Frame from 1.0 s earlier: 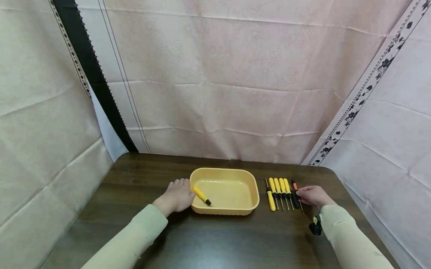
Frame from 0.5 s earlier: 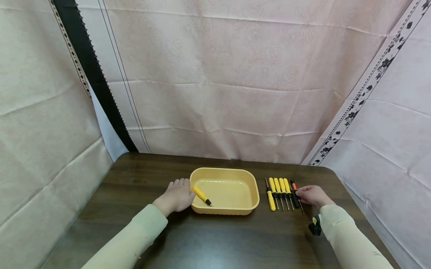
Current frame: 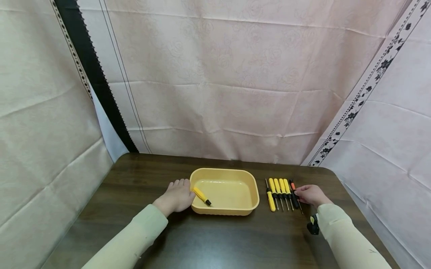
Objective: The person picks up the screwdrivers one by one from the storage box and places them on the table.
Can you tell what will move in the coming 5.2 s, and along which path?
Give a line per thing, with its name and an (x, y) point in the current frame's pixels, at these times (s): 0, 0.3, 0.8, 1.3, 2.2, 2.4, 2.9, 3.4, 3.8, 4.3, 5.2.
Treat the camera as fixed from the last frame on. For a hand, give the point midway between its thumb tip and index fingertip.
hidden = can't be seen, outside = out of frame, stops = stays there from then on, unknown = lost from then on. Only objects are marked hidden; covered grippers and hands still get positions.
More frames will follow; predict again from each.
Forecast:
yellow-handled screwdriver: (203, 198) (203, 198) (203, 198) (203, 198) (203, 198) (203, 198) (203, 198) (203, 198) (204, 198) (218, 196) (261, 177)
right hand: (294, 193) (294, 193) (293, 184) (276, 172) (235, 172) (226, 176) (210, 185) (205, 191) (203, 194) (215, 196) (256, 173)

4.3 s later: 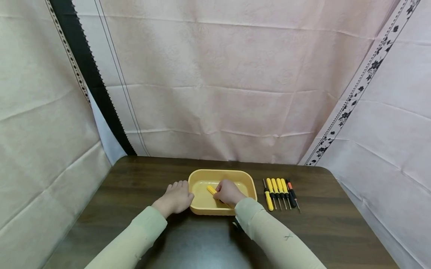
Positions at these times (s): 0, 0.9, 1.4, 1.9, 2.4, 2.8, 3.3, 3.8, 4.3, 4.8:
yellow-handled screwdriver: (217, 197) (258, 176) (287, 183) (299, 191) stops
right hand: (214, 197) (253, 173) (283, 178) (296, 187) (298, 190) (297, 194) (295, 192) stops

